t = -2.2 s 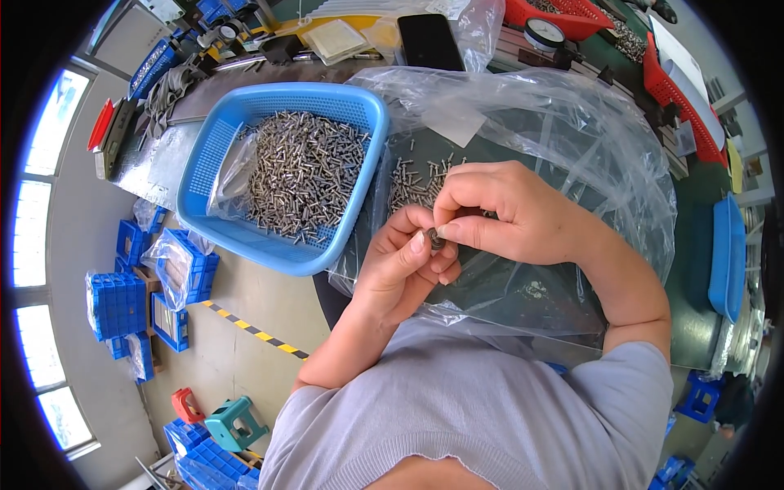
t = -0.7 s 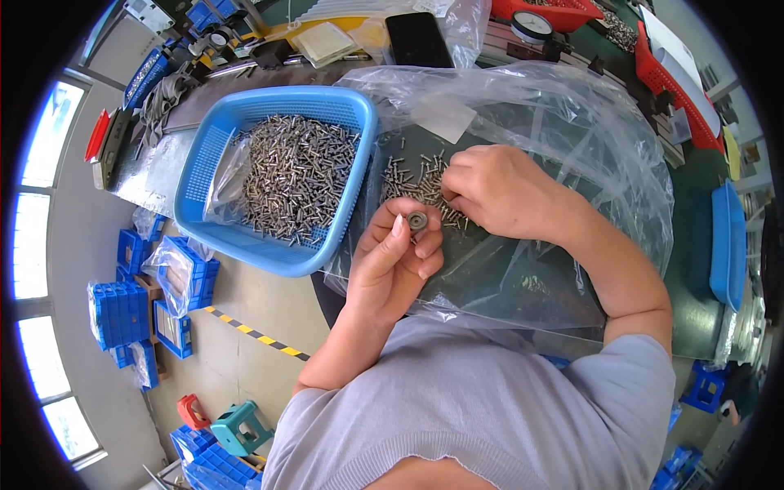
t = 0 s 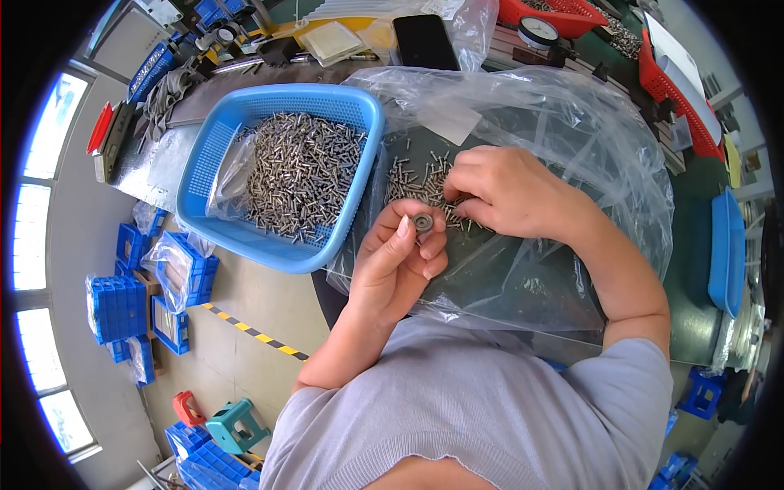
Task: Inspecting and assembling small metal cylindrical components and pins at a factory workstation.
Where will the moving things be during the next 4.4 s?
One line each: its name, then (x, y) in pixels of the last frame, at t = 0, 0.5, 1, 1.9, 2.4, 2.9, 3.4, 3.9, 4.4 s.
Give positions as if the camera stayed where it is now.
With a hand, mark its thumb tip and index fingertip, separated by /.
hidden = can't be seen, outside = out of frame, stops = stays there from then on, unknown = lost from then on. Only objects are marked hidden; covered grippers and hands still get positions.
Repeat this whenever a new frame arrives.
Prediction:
small metal pin: hidden (444, 201) (431, 226) hidden hidden hidden hidden hidden hidden
left hand: (402, 221)/(424, 204) (404, 221)/(421, 212) (412, 218)/(429, 219) (389, 208)/(419, 204) (401, 215)/(427, 205) (419, 212)/(433, 210) unknown
right hand: (469, 205)/(464, 194) (456, 199)/(461, 192) (446, 226)/(447, 218) (470, 215)/(468, 205) (462, 204)/(466, 195) (459, 219)/(464, 216) (460, 221)/(466, 217) (449, 216)/(452, 213) (447, 229)/(442, 209)

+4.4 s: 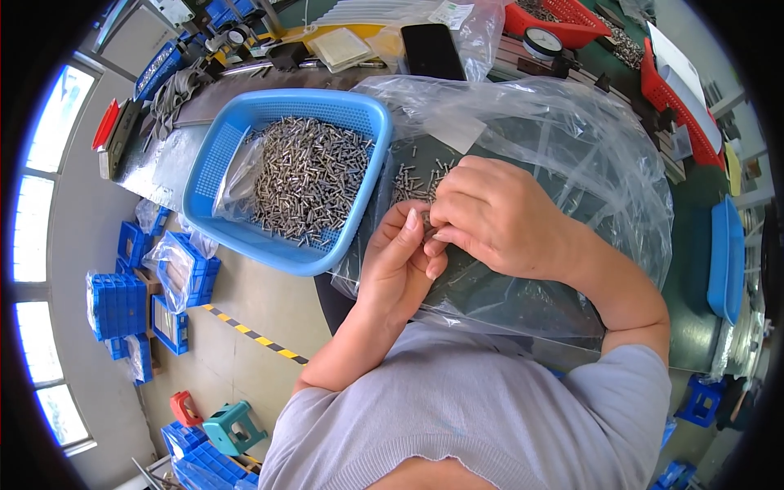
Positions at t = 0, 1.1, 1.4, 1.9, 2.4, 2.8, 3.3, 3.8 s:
small metal pin: hidden hidden (428, 227) (447, 212) (438, 225) (435, 221) (431, 217) hidden
left hand: (406, 214)/(424, 207) (396, 204)/(426, 201) (396, 205)/(425, 201) (411, 213)/(433, 212) (417, 215)/(437, 213) (420, 215)/(439, 222) (405, 217)/(423, 209) (398, 215)/(421, 204)
right hand: (450, 235)/(446, 216) (445, 236)/(440, 225) (444, 228)/(449, 220) (461, 215)/(463, 209) (449, 222)/(451, 216) (440, 231)/(445, 220) (447, 219)/(450, 207) (460, 228)/(462, 220)

